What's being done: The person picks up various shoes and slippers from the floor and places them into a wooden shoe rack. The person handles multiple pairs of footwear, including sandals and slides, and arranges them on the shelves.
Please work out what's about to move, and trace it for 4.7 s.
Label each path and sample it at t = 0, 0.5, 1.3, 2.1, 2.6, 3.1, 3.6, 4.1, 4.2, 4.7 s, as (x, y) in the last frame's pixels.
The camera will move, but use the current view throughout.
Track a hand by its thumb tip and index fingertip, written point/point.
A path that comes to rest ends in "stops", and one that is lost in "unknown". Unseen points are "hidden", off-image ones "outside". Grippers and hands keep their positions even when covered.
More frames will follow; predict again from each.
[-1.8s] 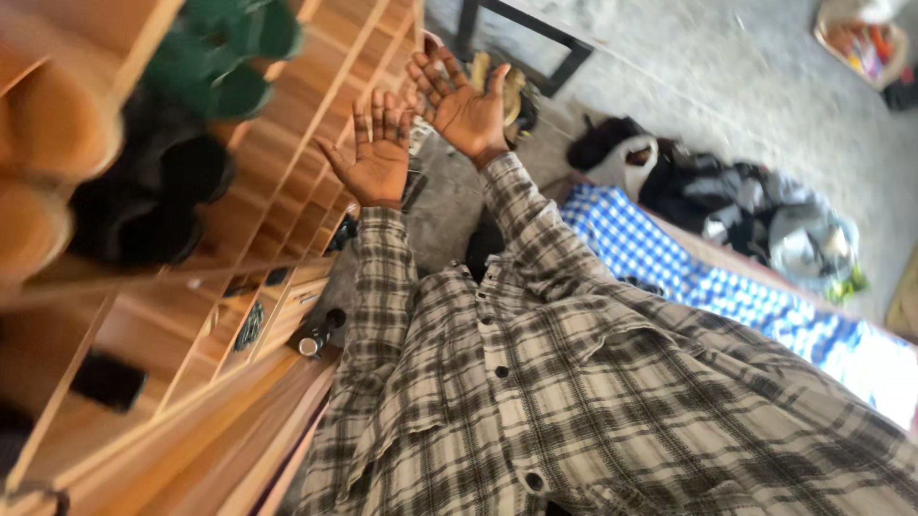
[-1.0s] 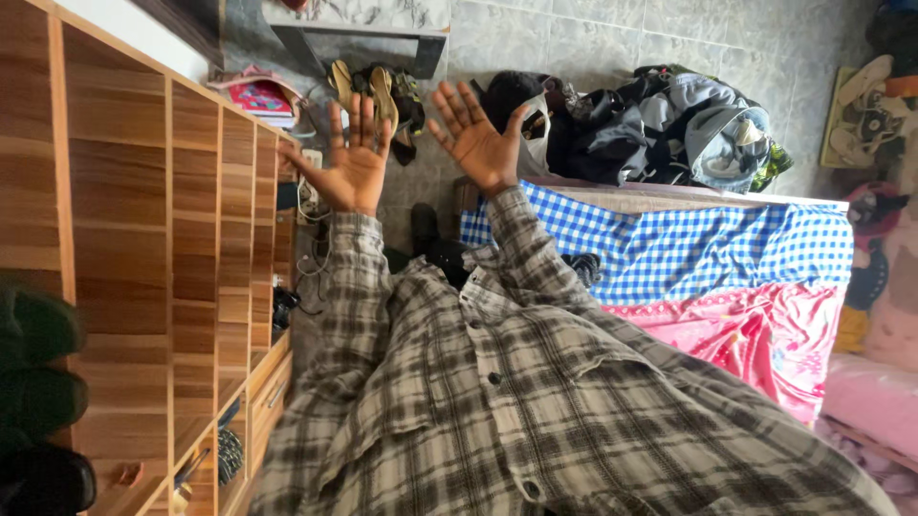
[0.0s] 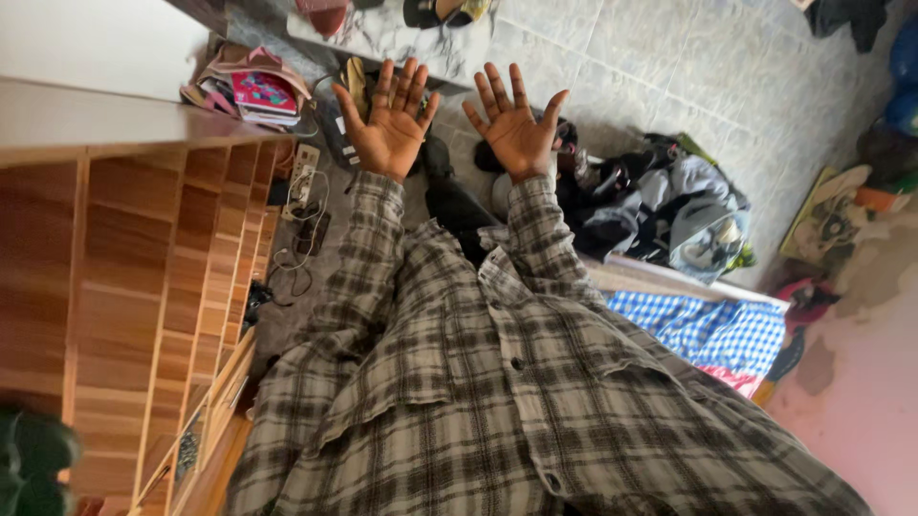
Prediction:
red slide sandal with tan insole: hidden outside outside (373, 118) (224, 348) (102, 366) outside outside outside outside
left hand: (336, 94)/(390, 60) (358, 90)/(409, 54) (325, 144)/(367, 90) (268, 250)/(295, 193) (151, 367)/(183, 319) (79, 415)/(110, 356) (34, 438)/(66, 372) (26, 435)/(56, 362) (19, 439)/(52, 363) (29, 425)/(55, 353)
right hand: (566, 93)/(511, 63) (531, 9)/(488, 9) outside (432, 160)/(422, 151) (315, 298)/(307, 288) (218, 288)/(213, 282) (71, 254)/(104, 263) (15, 240)/(39, 239) (5, 245)/(38, 236) (145, 244)/(90, 243)

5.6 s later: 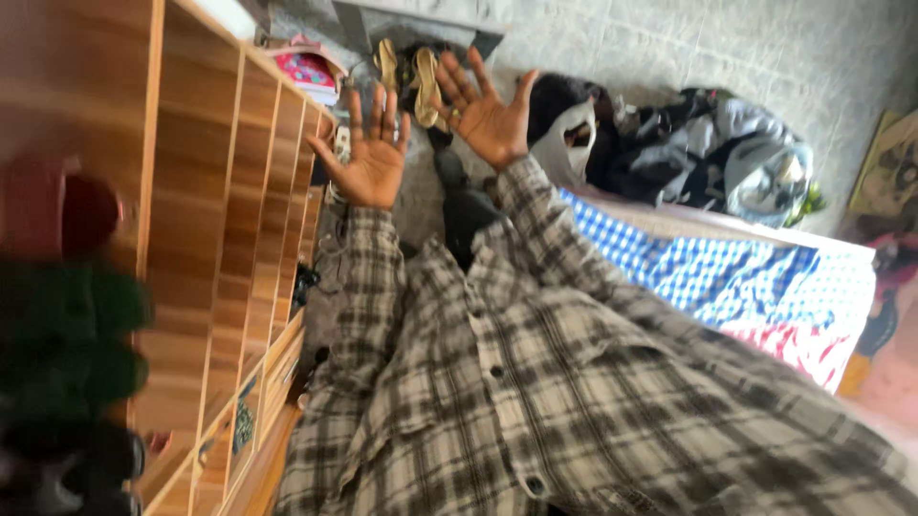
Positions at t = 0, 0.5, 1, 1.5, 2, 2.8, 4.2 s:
red slide sandal with tan insole: outside outside outside outside outside (348, 27) (251, 24)
left hand: (306, 140)/(354, 90) (365, 27)/(395, 3) outside outside (420, 38)/(396, 32) (383, 70)/(363, 62) (306, 97)/(334, 28)
right hand: (541, 69)/(470, 49) outside outside outside outside outside outside

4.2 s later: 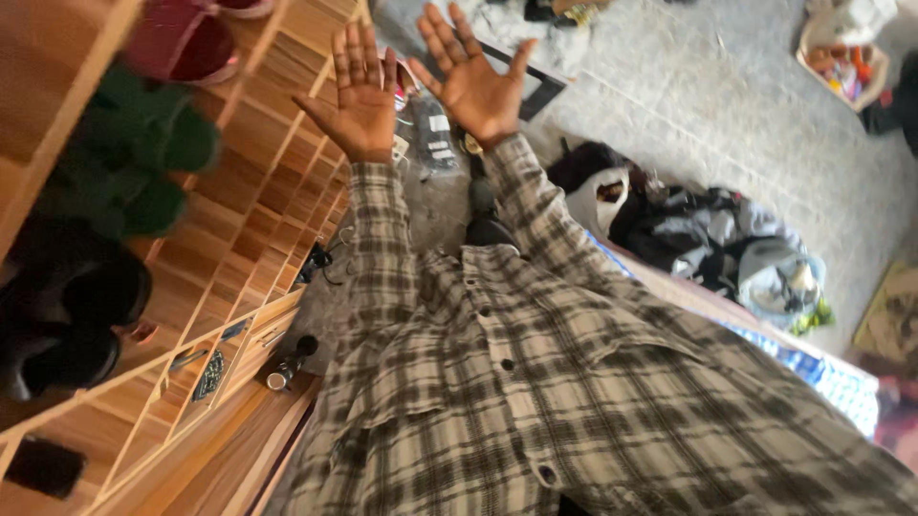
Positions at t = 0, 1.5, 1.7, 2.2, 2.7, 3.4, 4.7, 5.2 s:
black mule with gold logo: (512, 7) (512, 7) (512, 7) outside outside (421, 132) (238, 34) hidden
left hand: (289, 92)/(335, 33) outside outside (467, 6)/outside (460, 9)/outside (307, 230)/(328, 182) (92, 196)/(96, 154) (119, 299)/(147, 269)
right hand: (538, 36)/(451, 7) outside outside outside (612, 18)/(604, 2) (528, 133)/(515, 135) (294, 46)/(262, 56) unknown

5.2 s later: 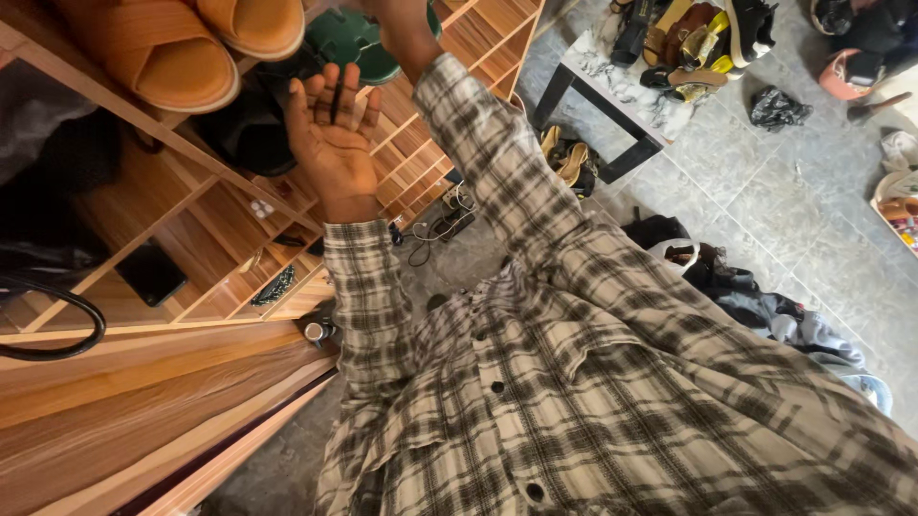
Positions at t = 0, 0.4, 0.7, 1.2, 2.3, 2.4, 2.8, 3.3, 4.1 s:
black mule with gold logo: (631, 34) (631, 34) (631, 34) (631, 34) (631, 34) (631, 34) (663, 56) (695, 34) (629, 104)
left hand: (293, 94)/(318, 85) (305, 96)/(348, 61) (356, 123)/(412, 72) (494, 120)/(557, 89) (614, 51)/(662, 36) (603, 60)/(649, 47) (584, 78)/(629, 65) (599, 46)/(651, 31) (480, 126)/(569, 90)

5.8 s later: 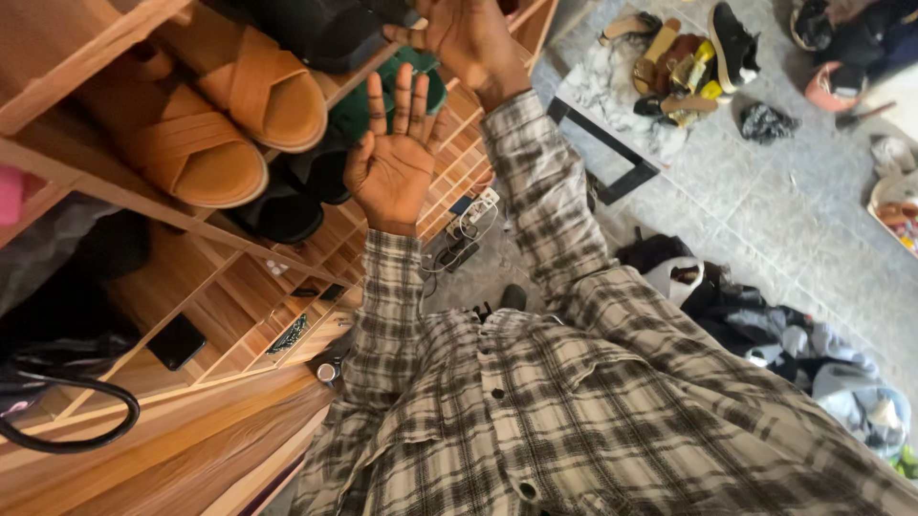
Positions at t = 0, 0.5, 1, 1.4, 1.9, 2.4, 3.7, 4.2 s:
left hand: (364, 133)/(373, 70) (372, 129)/(391, 82) (437, 144)/(463, 111) (514, 169)/(551, 152) (560, 160)/(607, 151) (600, 120)/(638, 116) (570, 122)/(603, 117) (546, 120)/(589, 109)

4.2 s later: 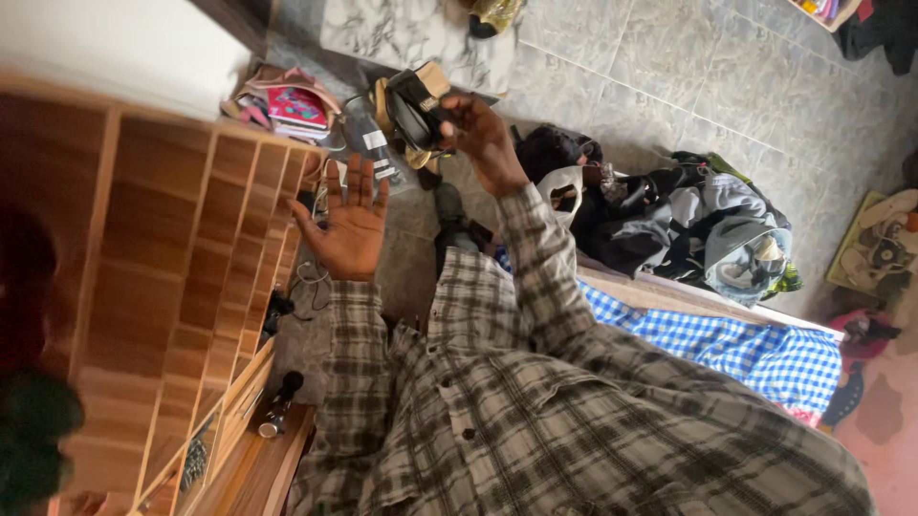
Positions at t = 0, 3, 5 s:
left hand: (289, 205)/(332, 163) (30, 321)/(56, 240) (51, 317)/(82, 240)
right hand: (444, 122)/(444, 96) (200, 111)/(122, 101) unknown

